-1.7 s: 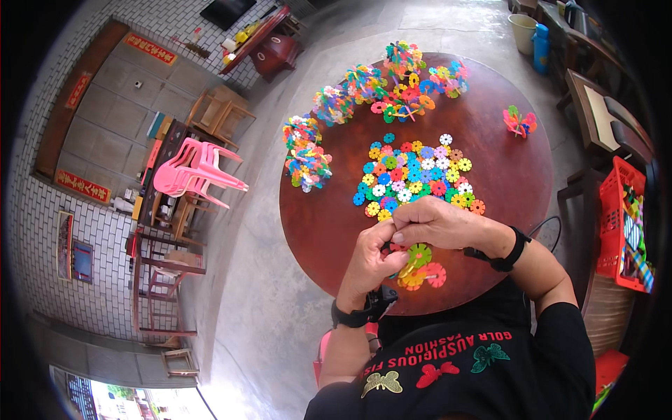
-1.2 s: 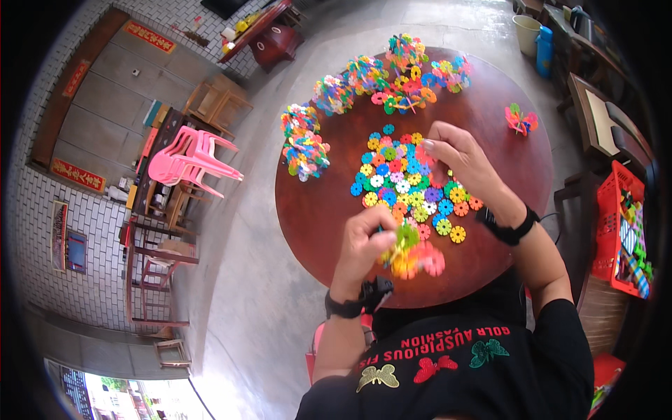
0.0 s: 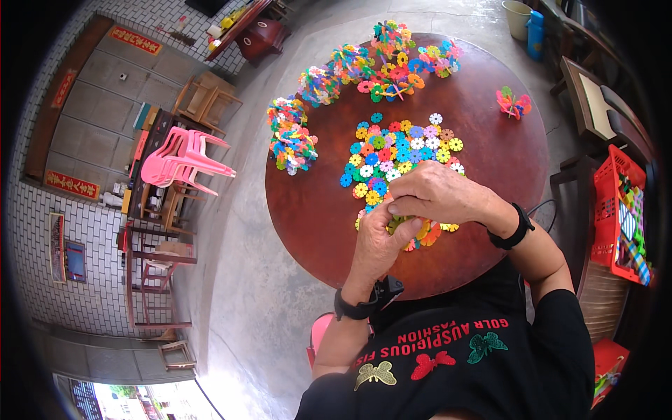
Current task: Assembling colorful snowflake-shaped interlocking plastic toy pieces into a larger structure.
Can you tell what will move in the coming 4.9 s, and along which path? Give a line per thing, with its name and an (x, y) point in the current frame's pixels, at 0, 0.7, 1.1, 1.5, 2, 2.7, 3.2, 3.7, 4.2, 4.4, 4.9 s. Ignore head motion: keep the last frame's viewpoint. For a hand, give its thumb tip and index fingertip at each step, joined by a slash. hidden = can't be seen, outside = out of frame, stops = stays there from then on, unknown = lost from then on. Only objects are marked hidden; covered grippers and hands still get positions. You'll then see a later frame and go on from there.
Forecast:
multicolored snowflake disc assembly: (412, 226) (393, 202) (397, 198) (403, 215) (403, 224) (391, 196) (395, 202) (391, 205) (382, 195) (385, 199) (395, 204)
left hand: (422, 220)/(418, 208) (377, 193)/(383, 201) (383, 190)/(387, 196) (408, 207)/(406, 201) (403, 219)/(409, 210) (392, 200)/(392, 196) (407, 203)/(394, 195) (401, 204)/(392, 198) (375, 196)/(368, 197) (376, 200)/(373, 198) (399, 200)/(391, 195)
right hand: (396, 204)/(413, 199) (415, 145)/(418, 146) (405, 146)/(410, 146) (396, 199)/(406, 194) (387, 197)/(400, 197) (417, 156)/(424, 153) (397, 176)/(409, 175) (392, 199)/(404, 197) (429, 135)/(443, 134) (418, 149)/(416, 136) (398, 183)/(415, 179)

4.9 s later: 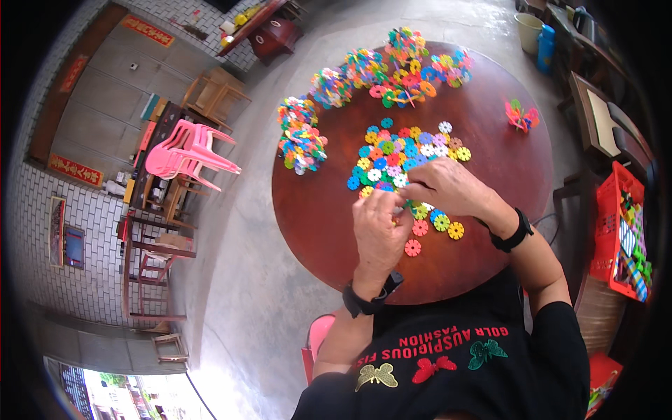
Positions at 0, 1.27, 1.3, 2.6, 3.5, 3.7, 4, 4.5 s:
multicolored snowflake disc assembly: (402, 210) (403, 209) (403, 209) (437, 245) (420, 216) (415, 214) (418, 213) (431, 227)
left hand: (406, 206)/(399, 201) (388, 205)/(389, 201) (388, 204)/(388, 200) (436, 233)/(440, 217) (400, 204)/(404, 202) (398, 199)/(401, 195) (400, 199)/(404, 196) (405, 205)/(413, 193)
right hand: (406, 189)/(423, 186) (415, 175)/(408, 154) (410, 182)/(401, 158) (422, 232)/(422, 218) (434, 147)/(438, 148) (433, 153)/(436, 153) (428, 153)/(426, 144) (414, 200)/(423, 194)

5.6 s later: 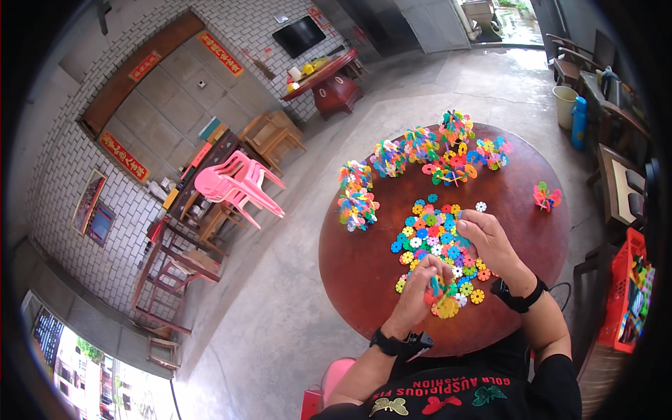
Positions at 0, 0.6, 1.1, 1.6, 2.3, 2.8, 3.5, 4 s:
multicolored snowflake disc assembly: (441, 295) (429, 276) (431, 279) (448, 280) (449, 299) (432, 303) (437, 283) (427, 293)
lilac snowflake disc: hidden hidden hidden hidden (435, 289) (417, 293) (432, 264) (423, 275)
left hand: (433, 267)/(438, 270) (410, 254)/(422, 259) (411, 253)/(424, 254) (434, 256)/(442, 261) (454, 293)/(454, 280) (436, 305)/(441, 289) (453, 280)/(439, 263) (438, 296)/(427, 275)
right hand: (454, 224)/(460, 236) (452, 241)/(454, 227) (430, 287)/(442, 273) (442, 264)/(446, 260) (442, 285)/(443, 282) (432, 291)/(433, 292) (438, 267)/(443, 274) (433, 278)/(433, 289)

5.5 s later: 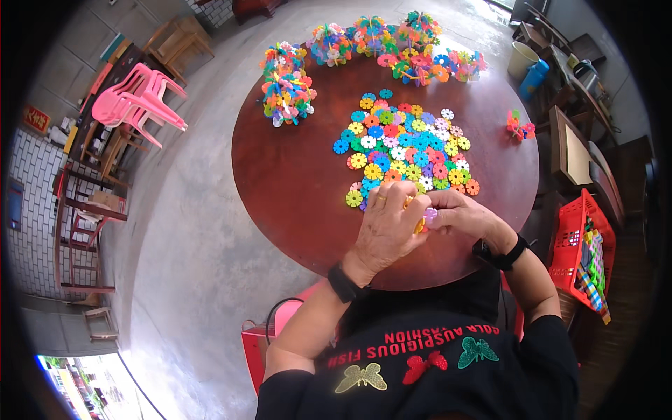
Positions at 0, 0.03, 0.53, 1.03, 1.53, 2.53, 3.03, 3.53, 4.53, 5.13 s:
multicolored snowflake disc assembly: (420, 218) (421, 216) (395, 219) (384, 222) (375, 207) (397, 249) (366, 202) (405, 223) (402, 297) (405, 300)
lilac snowflake disc: (430, 216) (431, 214) (409, 243) (397, 244) (391, 228) (402, 276) (390, 211) (428, 219) (421, 278) (426, 280)
pale yellow snowflake disc: hidden hidden (392, 241) (378, 242) (372, 230) (382, 266) (374, 219) (411, 233) (421, 291) (427, 298)
green snowflake disc: hidden hidden (377, 231) (367, 233) (356, 222) (372, 251) (355, 220) (396, 240) (410, 304) (411, 309)
white snowflake disc: hidden hidden (374, 208) (367, 207) (352, 197) (380, 227) (339, 203) (358, 241) (392, 313) (393, 315)
left hand: (422, 221)/(423, 195) (421, 221)/(425, 189) (371, 197)/(402, 190) (362, 199)/(381, 187) (352, 190)/(377, 180) (387, 221)/(412, 220) (359, 193)/(365, 169) (405, 235)/(413, 197) (417, 283)/(415, 284) (419, 295)/(420, 293)
right hand: (424, 215)/(419, 217) (425, 210)/(421, 214) (414, 223)/(417, 215) (414, 232)/(424, 230) (437, 189)/(447, 187) (431, 244)/(432, 237) (440, 195)/(444, 189) (427, 229)/(432, 220) (420, 272)/(430, 264) (437, 276)/(444, 264)

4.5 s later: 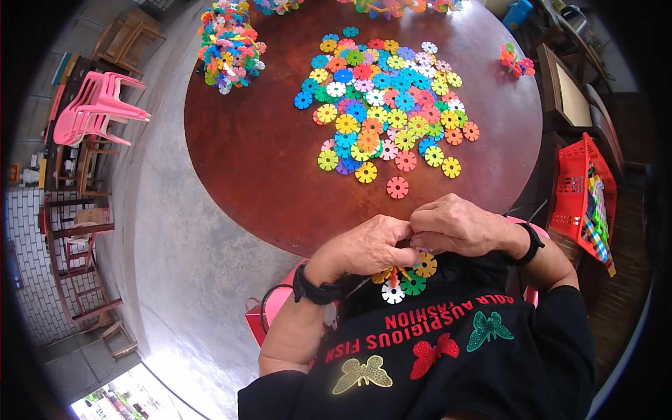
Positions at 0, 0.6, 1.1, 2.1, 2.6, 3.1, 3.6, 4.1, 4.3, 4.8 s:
multicolored snowflake disc assembly: (402, 272) (405, 278) (374, 200) (406, 242) (385, 198) (416, 233) (418, 244) (405, 203) (414, 222) (421, 247)
lilac snowflake disc: (422, 248) (430, 256) (435, 136) stops
pale yellow snowflake disc: (424, 265) (433, 275) (384, 176) (449, 173) (447, 143) stops
green snowflake disc: (413, 282) (415, 292) (397, 197) (427, 239) (398, 179) (421, 216) (488, 196) (437, 119) stops
white snowflake disc: (393, 292) (394, 297) (391, 221) (421, 263) (411, 201) (440, 238) (439, 243) (413, 186) (429, 205) (429, 227)
left hand: (418, 253)/(415, 252) (421, 270)/(422, 265) (376, 172)/(382, 169) (418, 228)/(421, 228) (396, 182)/(391, 171) (433, 233)/(427, 213) (422, 230)/(422, 225) (409, 189)/(405, 183) (428, 214)/(425, 194) (442, 243)/(438, 222)
right hand: (420, 242)/(431, 230) (442, 249)/(449, 233) (446, 137)/(445, 122) (451, 169)/(461, 169) (454, 149)/(453, 135) (424, 223)/(437, 212) (475, 180)/(480, 182) (448, 171)/(454, 152) (428, 217)/(438, 200) (431, 230)/(438, 222)

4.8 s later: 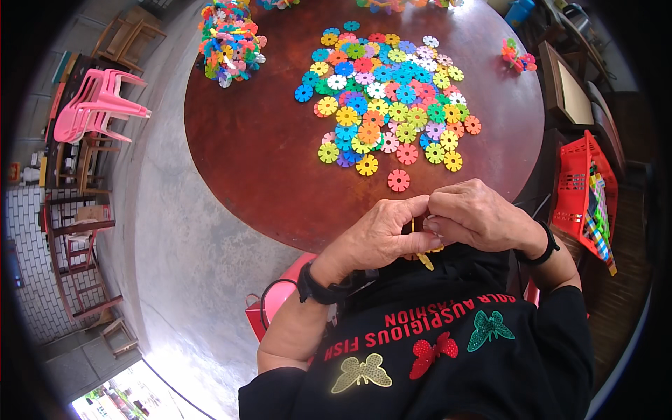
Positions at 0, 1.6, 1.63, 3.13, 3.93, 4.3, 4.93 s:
multicolored snowflake disc assembly: (422, 241) (362, 157) (362, 156) (217, 268) (366, 192) (437, 258) (342, 194)
yellow snowflake disc: hidden hidden hidden (581, 146) (508, 204) (451, 239) hidden
left hand: (443, 237)/(439, 216) (310, 123)/(349, 125) (317, 120)/(355, 124) (232, 263)/(203, 254) (380, 194)/(362, 174) (421, 255)/(438, 245) (366, 199)/(334, 147)
right hand: (433, 224)/(439, 215) (429, 88)/(434, 86) (423, 88)/(429, 86) (582, 136)/(581, 150) (407, 145)/(415, 136) (452, 239)/(456, 246) (443, 91)/(450, 86)

